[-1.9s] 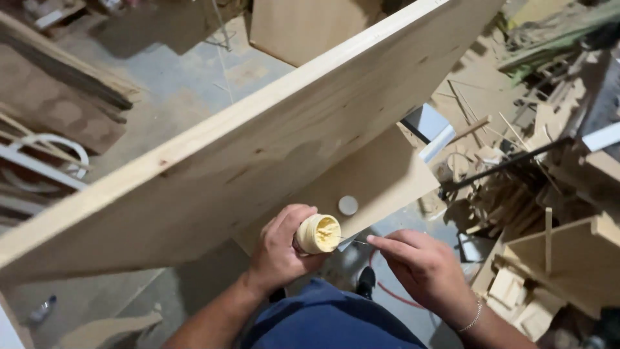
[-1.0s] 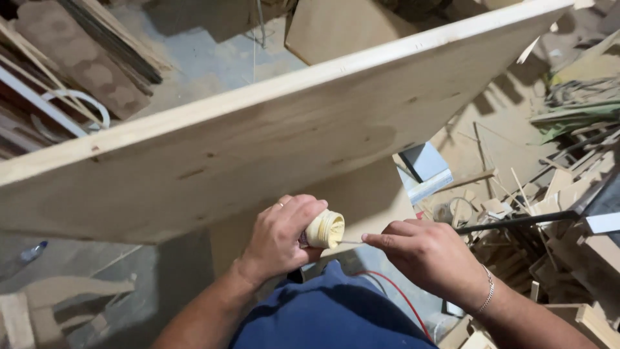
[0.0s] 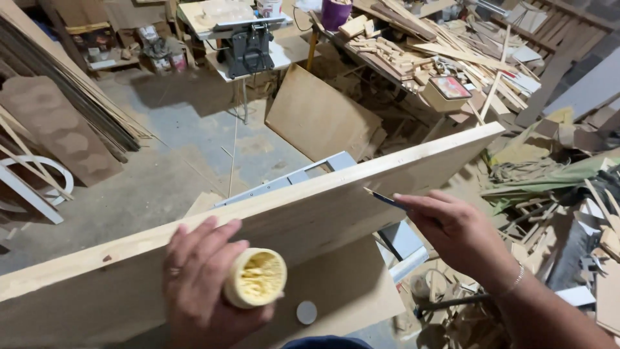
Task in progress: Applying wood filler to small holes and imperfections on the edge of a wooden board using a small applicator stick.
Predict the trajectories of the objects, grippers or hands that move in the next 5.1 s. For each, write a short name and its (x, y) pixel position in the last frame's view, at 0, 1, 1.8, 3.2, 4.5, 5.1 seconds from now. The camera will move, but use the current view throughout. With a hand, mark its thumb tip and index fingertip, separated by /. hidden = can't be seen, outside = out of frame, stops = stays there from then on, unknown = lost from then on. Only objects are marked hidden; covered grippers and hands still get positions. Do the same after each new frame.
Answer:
small jar of yellow wood filler: (256, 278) (243, 254) (238, 257) (243, 253) stops
small applicator knife with teal handle: (389, 201) (367, 189) (414, 165) (351, 181) (357, 177) (424, 165)
left hand: (279, 295)/(237, 249) (262, 266)/(223, 230) (260, 259)/(223, 230) (262, 273)/(223, 229) (264, 270)/(225, 233) (271, 265)/(228, 230)
right hand: (412, 217)/(397, 199) (392, 192)/(373, 185) (440, 180)/(424, 166) (381, 189)/(354, 178) (389, 180)/(362, 174) (455, 187)/(434, 165)

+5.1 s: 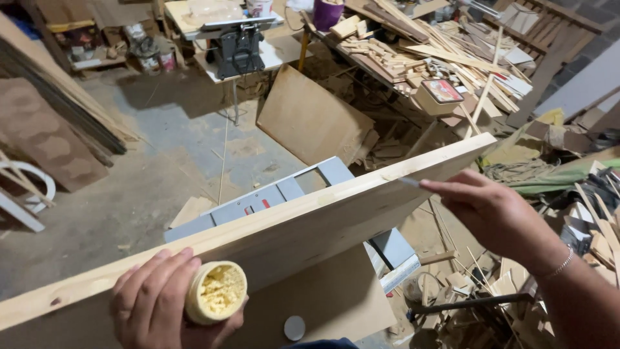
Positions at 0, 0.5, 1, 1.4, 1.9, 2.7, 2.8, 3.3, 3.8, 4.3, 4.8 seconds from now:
small jar of yellow wood filler: (217, 292) (312, 255) (313, 254) (314, 253) (377, 245) (394, 236) stops
small applicator knife with teal handle: (413, 182) (338, 198) (347, 197) (348, 199) (403, 178) (405, 177) (410, 178) (408, 174) (402, 174) stops
left hand: (243, 305)/(195, 264) (323, 265)/(298, 233) (323, 262)/(298, 233) (323, 261)/(299, 231) (382, 273)/(366, 233) (403, 256)/(382, 217) (404, 259)/(382, 218) (402, 255)/(379, 216) stops
right hand: (445, 206)/(423, 183) (370, 204)/(344, 197) (378, 200)/(352, 196) (383, 203)/(355, 199) (432, 191)/(409, 178) (430, 184)/(408, 177) (436, 183)/(413, 178) (436, 178)/(413, 172) (429, 179)/(408, 172) (426, 183)/(403, 178) (427, 184)/(407, 175)

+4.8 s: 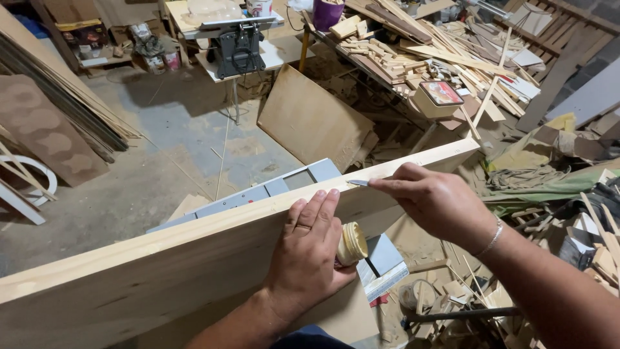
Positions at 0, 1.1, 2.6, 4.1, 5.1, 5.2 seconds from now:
small applicator knife with teal handle: (363, 183) (367, 181) (372, 186) (355, 188) (375, 176) (374, 176)
left hand: (360, 263)/(337, 223) (350, 262)/(338, 222) (363, 258)/(339, 221) (350, 257)/(335, 219) (344, 267)/(334, 222) (340, 263)/(335, 222)
right hand: (389, 192)/(369, 181) (396, 187)/(373, 179) (400, 196)/(376, 184) (381, 211)/(359, 189) (403, 189)/(383, 176) (399, 188)/(376, 177)

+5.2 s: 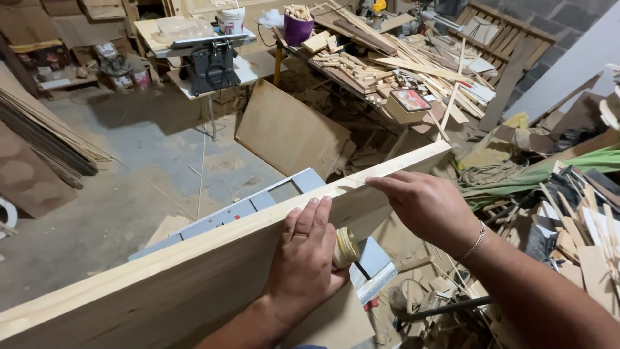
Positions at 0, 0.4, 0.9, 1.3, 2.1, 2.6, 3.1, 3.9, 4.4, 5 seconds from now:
small applicator knife with teal handle: (362, 180) (342, 195) (346, 194) (358, 181) (340, 191) (394, 177) (375, 240) (358, 187) (361, 188) (365, 186)
left hand: (338, 265)/(330, 226) (346, 248)/(331, 222) (339, 259)/(330, 223) (334, 263)/(330, 224) (349, 259)/(331, 221) (355, 261)/(331, 228) (355, 255)/(332, 228) (348, 256)/(332, 226) (355, 255)/(331, 226) (356, 259)/(330, 225)
right hand: (387, 190)/(365, 181) (372, 213)/(350, 194) (375, 212)/(352, 193) (389, 203)/(363, 179) (368, 203)/(343, 188) (411, 185)/(398, 180) (403, 243)/(377, 239) (384, 198)/(363, 185) (388, 198)/(366, 185) (393, 198)/(369, 183)

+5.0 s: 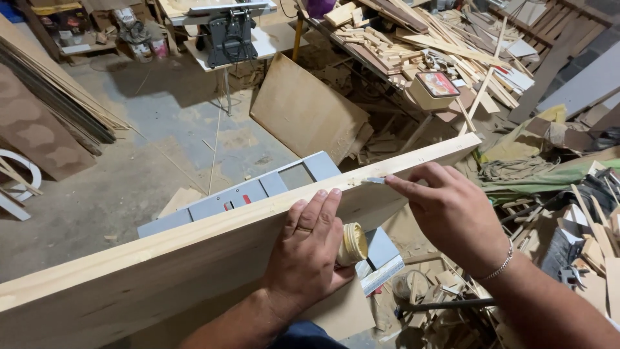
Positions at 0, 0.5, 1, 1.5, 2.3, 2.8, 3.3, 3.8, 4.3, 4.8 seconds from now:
small applicator knife with teal handle: (379, 180) (372, 187) (375, 185) (369, 185) (379, 173) (363, 181) (368, 185) (363, 182) stops
left hand: (362, 259)/(337, 220) (359, 258)/(338, 222) (358, 257)/(337, 220) (350, 251)/(336, 224) (358, 259)/(337, 221) (342, 255)/(337, 224) (352, 256)/(337, 222) stops
right hand: (409, 195)/(384, 177) (402, 202)/(379, 184) (407, 199)/(380, 183) (394, 190)/(371, 179) (401, 189)/(383, 166) (398, 200)/(366, 178) (397, 203)/(374, 184) (391, 198)/(368, 184) stops

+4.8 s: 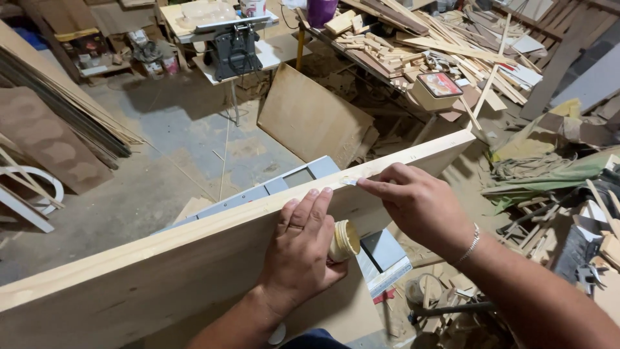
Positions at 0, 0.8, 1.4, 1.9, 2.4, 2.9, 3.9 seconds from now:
small jar of yellow wood filler: (343, 240) (413, 343) outside (492, 345) (401, 271) (338, 276) (348, 232)
small applicator knife with teal handle: (353, 181) (419, 282) (430, 281) (434, 245) (432, 268) (381, 261) (433, 161)
left hand: (345, 254)/(330, 221) outside/(401, 336) outside outside/(489, 332) (408, 283)/(393, 250) (337, 291)/(332, 254) (368, 251)/(332, 213)
right hand: (378, 194)/(358, 181) (426, 267)/(429, 258) (441, 268)/(442, 259) (442, 230)/(442, 220) (446, 275)/(434, 265) (403, 276)/(370, 262) (456, 177)/(439, 161)

